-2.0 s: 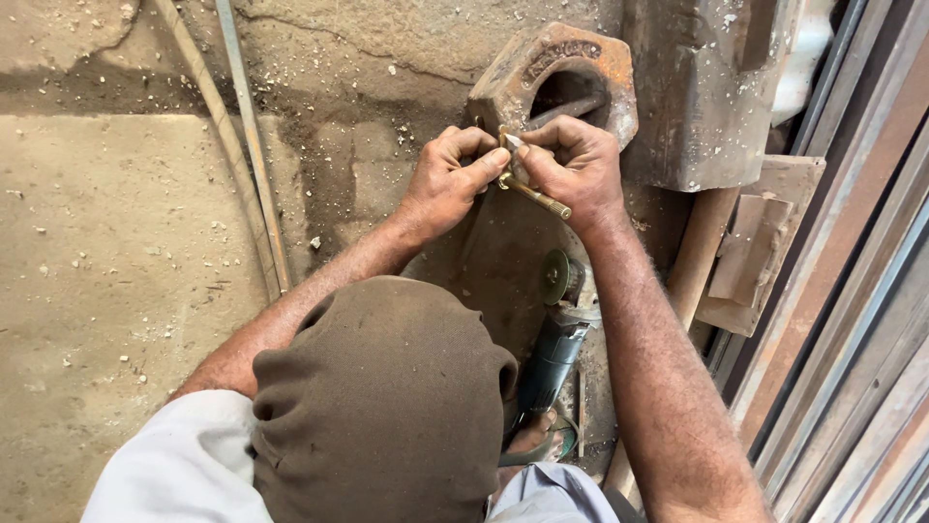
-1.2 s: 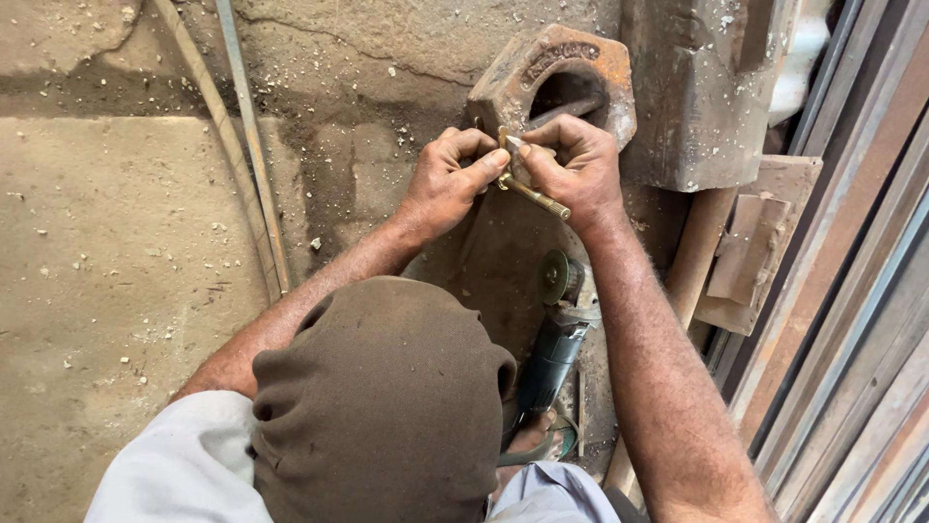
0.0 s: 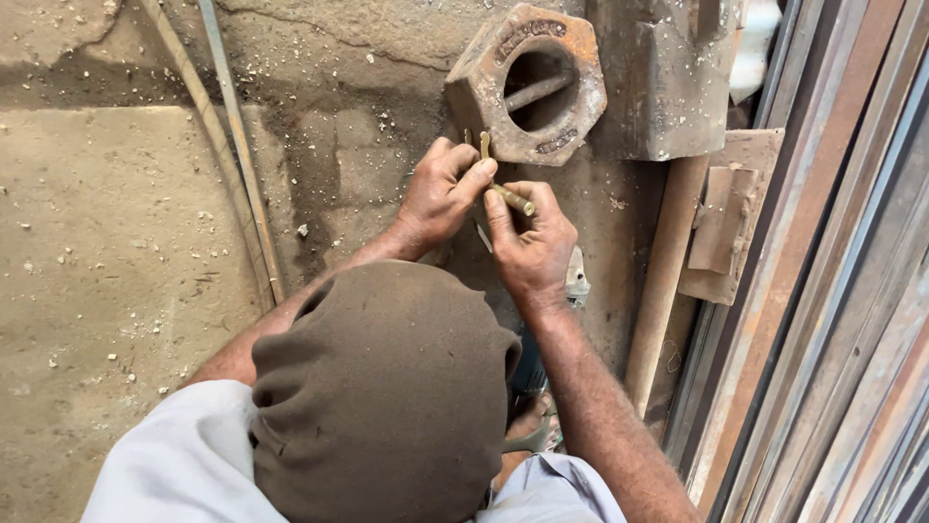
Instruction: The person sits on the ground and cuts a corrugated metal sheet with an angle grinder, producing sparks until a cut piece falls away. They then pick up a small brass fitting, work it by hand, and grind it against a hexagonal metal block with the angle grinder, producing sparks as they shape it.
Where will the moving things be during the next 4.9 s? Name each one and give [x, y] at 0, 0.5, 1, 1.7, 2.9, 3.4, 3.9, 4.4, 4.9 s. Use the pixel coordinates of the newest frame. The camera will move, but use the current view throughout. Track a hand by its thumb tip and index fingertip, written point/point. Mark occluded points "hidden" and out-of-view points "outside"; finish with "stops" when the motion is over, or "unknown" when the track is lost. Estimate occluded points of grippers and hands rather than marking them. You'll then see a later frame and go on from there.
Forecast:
brass rod fitting with two prongs: [491, 183] [458, 171] [444, 100] [457, 46] [628, 34] [629, 68] [482, 169] [491, 163] [449, 175]
angle grinder with green disc: [534, 346] [534, 346] [534, 346] [556, 311] [548, 307] [547, 311] [556, 310] stops
left hand: [491, 166]/[478, 173] [451, 178]/[453, 161] [435, 112]/[444, 88] [434, 59]/[450, 54] [619, 56]/[618, 41] [610, 78]/[606, 67] [493, 175]/[470, 155] [508, 176]/[480, 158] [470, 180]/[444, 167]
right hand: [491, 195]/[505, 190] [462, 185]/[467, 166] [563, 331]/[577, 312] [542, 344]/[575, 324] [511, 335]/[551, 315] [507, 338]/[553, 316] [521, 338]/[545, 316] [527, 324]/[545, 304] [528, 315]/[546, 299]

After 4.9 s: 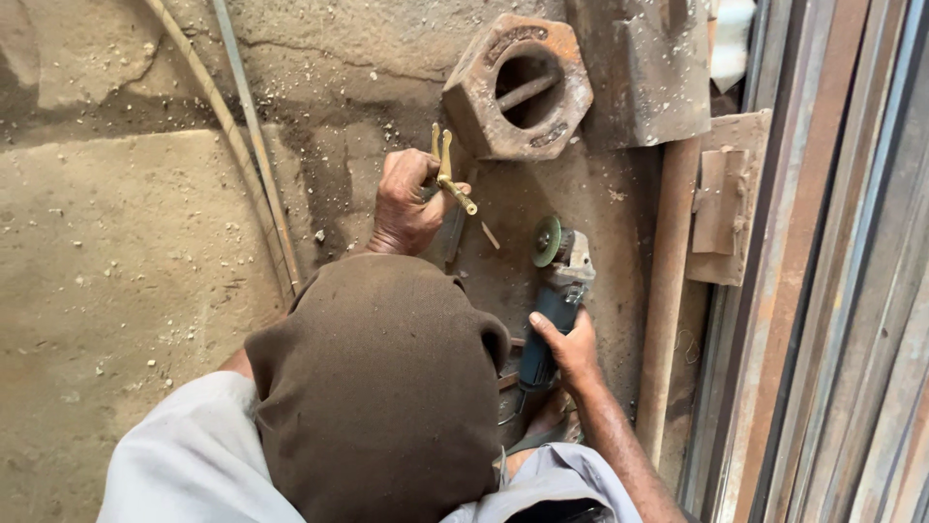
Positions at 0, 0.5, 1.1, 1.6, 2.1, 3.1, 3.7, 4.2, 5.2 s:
brass rod fitting with two prongs: [444, 180] [448, 192] [431, 201] [429, 197] [429, 197] [439, 196] [478, 178] stops
angle grinder with green disc: [557, 299] [557, 305] [561, 301] [569, 252] [549, 219] [573, 286] [583, 290] [575, 286] [580, 279]
left hand: [465, 186]/[440, 176] [461, 200]/[440, 190] [431, 206]/[419, 195] [516, 326]/[520, 301] [529, 326]/[543, 298] [432, 201]/[440, 193] [479, 188]/[475, 176] [493, 186]/[476, 184] [481, 182]/[484, 168]
right hand: [535, 316]/[553, 301] [551, 312]/[559, 304] [538, 318]/[562, 297] [546, 277]/[562, 250] [586, 225]/[541, 225] [565, 276]/[567, 271] [563, 284]/[577, 267] [552, 282]/[574, 259] [556, 278]/[578, 254]

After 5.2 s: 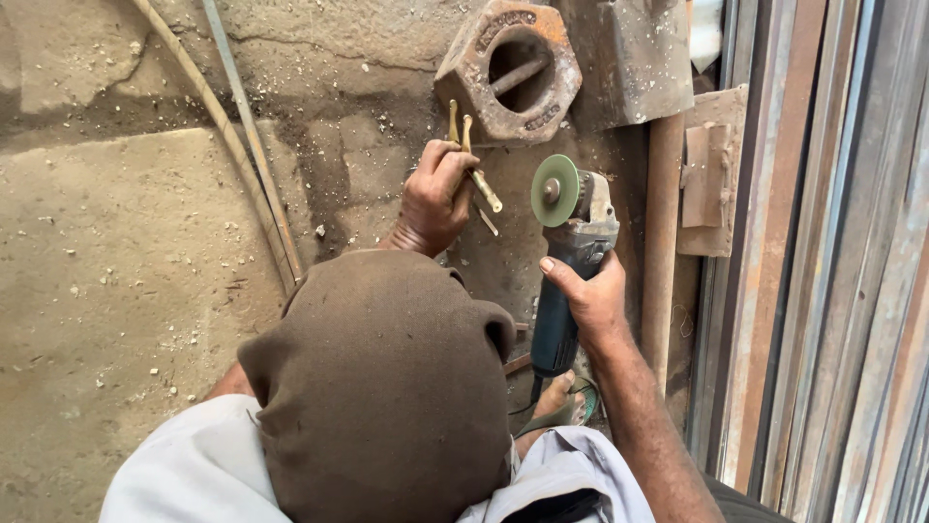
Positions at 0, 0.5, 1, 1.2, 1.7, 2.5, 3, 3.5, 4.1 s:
brass rod fitting with two prongs: [470, 167] [504, 79] [442, 28] [422, 111] [446, 119] [463, 60] [500, 58] [475, 41] [488, 16]
angle grinder with green disc: [570, 261] [620, 230] [604, 193] [581, 182] [545, 211] [565, 212] [591, 218] [604, 217] [603, 214]
left hand: [468, 172]/[471, 158] [495, 104]/[478, 94] [455, 63]/[441, 48] [432, 112]/[422, 107] [442, 126]/[425, 100] [441, 66]/[452, 55] [471, 65]/[486, 60] [471, 57]/[472, 51] [482, 29]/[480, 31]
right hand: [548, 262]/[567, 238] [596, 221]/[622, 192] [580, 193]/[595, 168] [555, 180]/[576, 155] [517, 208]/[541, 186] [537, 215]/[555, 193] [564, 228]/[582, 194] [576, 228]/[592, 191] [575, 227]/[593, 190]

